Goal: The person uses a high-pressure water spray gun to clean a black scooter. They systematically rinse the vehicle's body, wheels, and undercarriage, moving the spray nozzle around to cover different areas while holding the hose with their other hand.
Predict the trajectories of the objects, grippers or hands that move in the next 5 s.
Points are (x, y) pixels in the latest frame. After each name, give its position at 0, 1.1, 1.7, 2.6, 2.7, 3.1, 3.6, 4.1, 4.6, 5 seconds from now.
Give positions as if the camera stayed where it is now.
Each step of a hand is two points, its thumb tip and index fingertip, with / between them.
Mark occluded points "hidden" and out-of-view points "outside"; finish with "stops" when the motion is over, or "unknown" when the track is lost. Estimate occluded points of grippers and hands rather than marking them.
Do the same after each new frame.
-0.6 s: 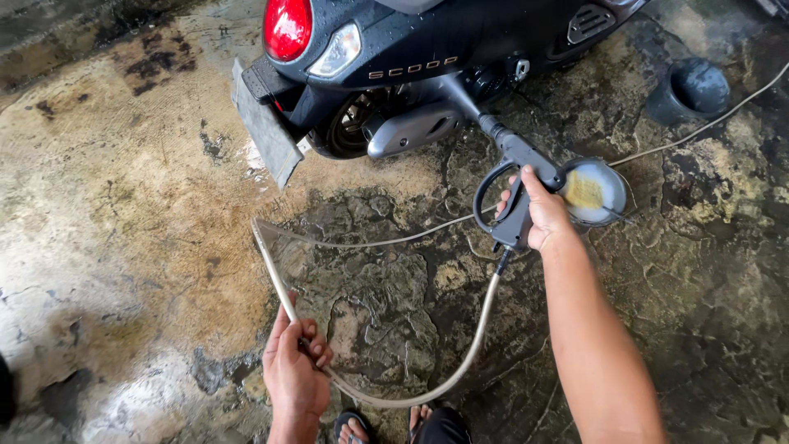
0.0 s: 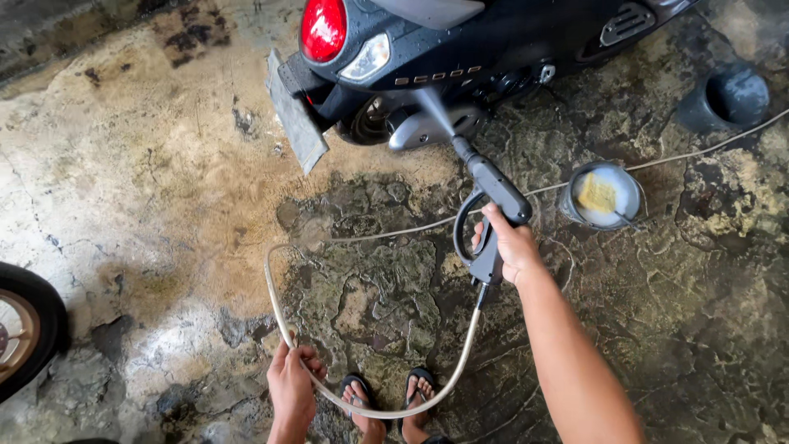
dark grey pressure spray gun: (496, 207) (412, 241) (453, 273) (534, 166) (533, 165) (537, 172) (550, 195) (590, 202) (618, 187) (589, 170)
white water hose: (290, 342) (285, 366) (311, 367) (336, 322) (339, 318) (347, 293) (351, 299) (414, 268) (501, 257) (497, 247)
left hand: (297, 350)/(296, 332) (293, 375)/(290, 351) (318, 377)/(318, 355) (337, 331)/(334, 303) (341, 327)/(336, 298) (350, 305)/(343, 276) (357, 309)/(352, 278) (422, 280)/(413, 256) (514, 268)/(487, 241) (514, 257)/(482, 234)
right hand: (485, 208)/(482, 214) (401, 252)/(411, 257) (442, 287)/(447, 286) (513, 161)/(529, 184) (507, 162)/(523, 184) (516, 166)/(524, 188) (541, 185)/(537, 207) (585, 190)/(573, 211) (623, 183)/(605, 200) (598, 164)/(580, 180)

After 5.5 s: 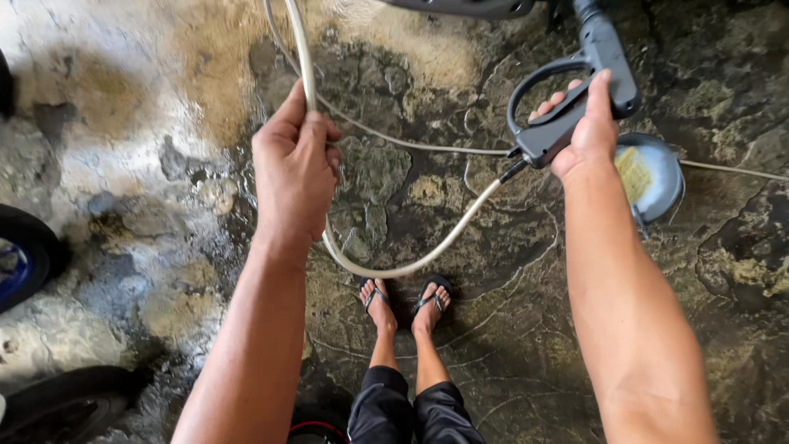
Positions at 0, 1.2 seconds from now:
white water hose: (311, 104) (319, 154)
left hand: (320, 117)/(306, 77) (321, 163)/(306, 128)
right hand: (605, 69)/(571, 87) (585, 81)/(562, 92)

